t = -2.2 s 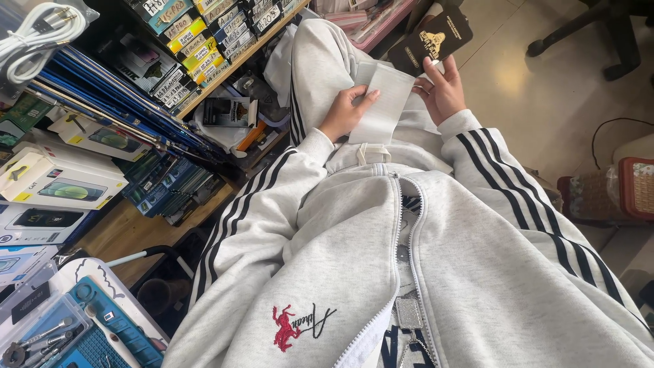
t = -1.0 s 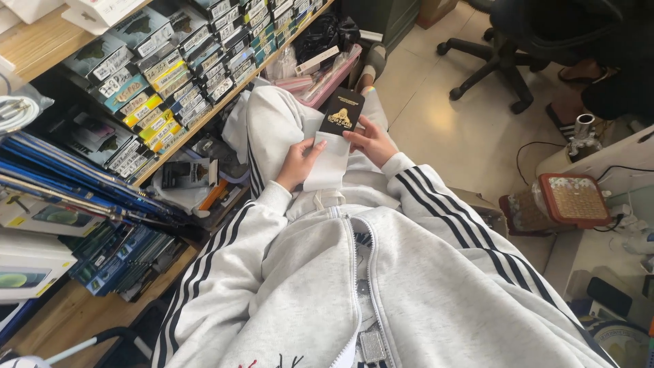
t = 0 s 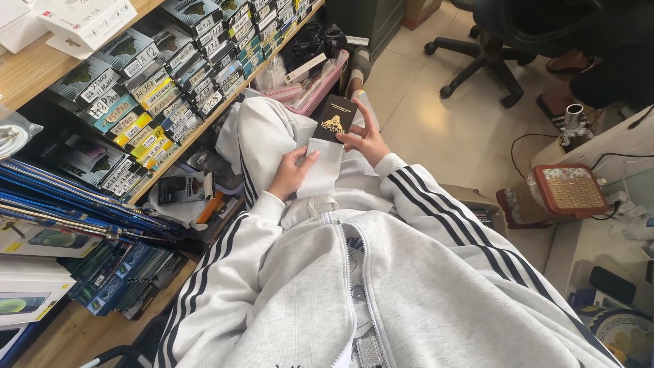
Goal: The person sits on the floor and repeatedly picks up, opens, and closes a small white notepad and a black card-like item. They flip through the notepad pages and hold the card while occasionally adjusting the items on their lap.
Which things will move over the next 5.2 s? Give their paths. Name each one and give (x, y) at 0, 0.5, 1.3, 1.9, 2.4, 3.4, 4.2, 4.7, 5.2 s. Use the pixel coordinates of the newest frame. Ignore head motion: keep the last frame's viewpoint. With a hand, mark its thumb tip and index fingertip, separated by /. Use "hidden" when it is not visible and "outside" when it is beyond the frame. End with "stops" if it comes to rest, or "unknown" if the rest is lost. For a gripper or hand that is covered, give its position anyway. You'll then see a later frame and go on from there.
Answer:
white translucent sleeve: (320, 169) (319, 167) (321, 160) (318, 158) (318, 159) (317, 159) (323, 152) (393, 121) (386, 121)
stack of white sleeves: (304, 138) (304, 138) (304, 138) (304, 138) (304, 138) (304, 138) (304, 138) (313, 157) (312, 156)
right hand: (336, 136)/(354, 97) (332, 143)/(351, 99) (340, 131)/(348, 109) (334, 138)/(336, 122) (334, 138)/(332, 128) (333, 139)/(328, 127) (336, 132)/(336, 128) (401, 124)/(408, 123) (394, 123)/(399, 121)

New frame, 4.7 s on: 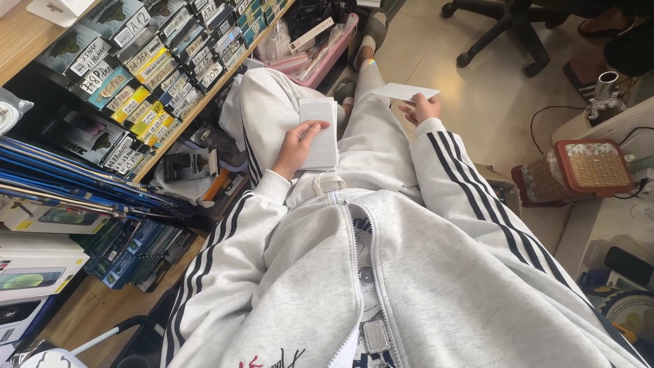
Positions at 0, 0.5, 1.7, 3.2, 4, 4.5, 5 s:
white translucent sleeve: (405, 93) (397, 93) (335, 127) (334, 127) (333, 127) (339, 116) (340, 110)
stack of white sleeves: (319, 134) (318, 133) (319, 152) stops
right hand: (413, 97)/(421, 95) (406, 96)/(412, 94) (356, 96)/(349, 87) (345, 104)/(341, 101) (344, 104)/(342, 99) (353, 93)/(352, 88) (357, 92)/(356, 80)

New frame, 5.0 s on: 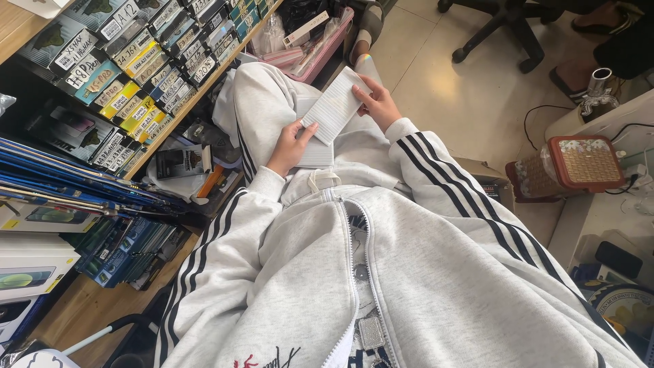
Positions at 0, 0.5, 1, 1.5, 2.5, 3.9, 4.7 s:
white translucent sleeve: (336, 105) (336, 104) (345, 97) (481, 148) (442, 216) hidden hidden
stack of white sleeves: (316, 149) (316, 149) (316, 149) (323, 130) (337, 131) (320, 132) (316, 125)
right hand: (353, 87)/(353, 75) (354, 87)/(354, 72) (364, 85)/(367, 71) (500, 155)/(506, 153) (451, 228)/(456, 228) (333, 110)/(336, 102) (338, 98)/(340, 95)

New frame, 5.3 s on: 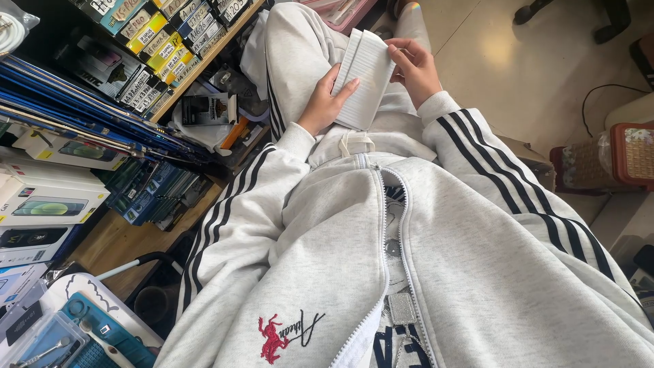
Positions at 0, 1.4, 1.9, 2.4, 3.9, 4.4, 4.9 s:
left hand: (358, 79)/(361, 68) (358, 81)/(360, 68) (358, 81)/(360, 70) (360, 80)/(362, 68) (360, 81)/(349, 47) (365, 88)/(366, 84) (361, 86)/(363, 85)
right hand: (389, 47)/(384, 47) (382, 53)/(389, 50) (384, 55)/(388, 50) (384, 54)/(389, 49) (383, 55)/(386, 62) (414, 28)/(414, 39) (424, 22)/(418, 22)

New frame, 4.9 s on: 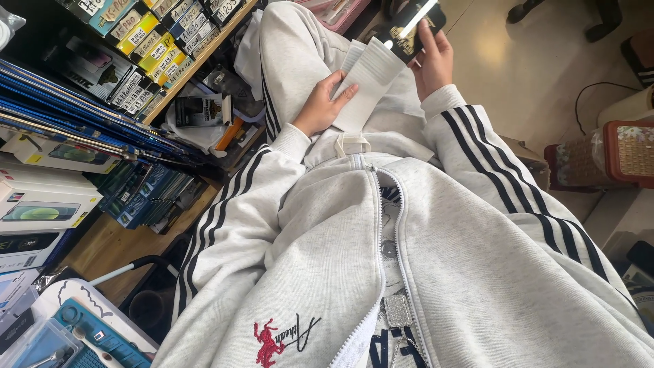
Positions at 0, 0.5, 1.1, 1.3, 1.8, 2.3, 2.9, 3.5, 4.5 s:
stack of white sleeves: (365, 84) (352, 98) (351, 99) (349, 100) (349, 98) (349, 100) (350, 102) (349, 98) (343, 92)
black screen protector with gold logo: (408, 33) (386, 49) (380, 53) (375, 51) (373, 49) (373, 51) (377, 57) (371, 47) (361, 37)
left hand: (358, 86)/(360, 85) (351, 79)/(356, 84) (352, 77)/(358, 81) (349, 75)/(355, 80) (347, 77)/(342, 65) (349, 76)/(354, 76) (351, 81)/(347, 69) (345, 75)/(338, 63) (329, 69)/(334, 72)
right hand: (420, 22)/(414, 22) (402, 32)/(396, 36) (388, 40)/(423, 2) (382, 48)/(384, 15) (371, 61)/(352, 53) (369, 65)/(363, 33) (386, 43)/(393, 7) (364, 80)/(345, 72) (361, 87)/(347, 80)

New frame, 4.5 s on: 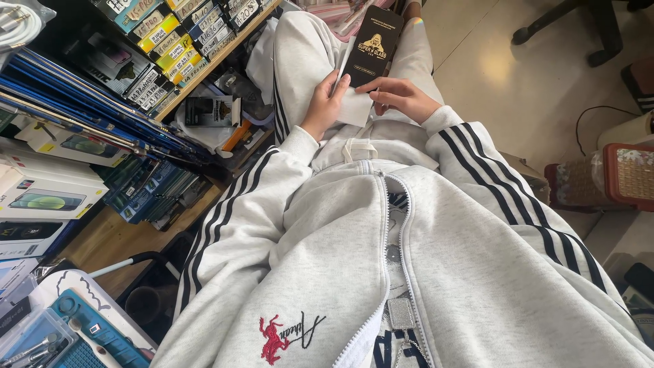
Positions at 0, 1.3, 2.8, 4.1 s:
black screen protector with gold logo: (372, 48) (384, 63) stops
left hand: (339, 77)/(344, 80) (355, 85)/(355, 75) stops
right hand: (370, 95)/(357, 88) (381, 77)/(368, 60) (375, 89)/(363, 64) (373, 104)/(356, 74)

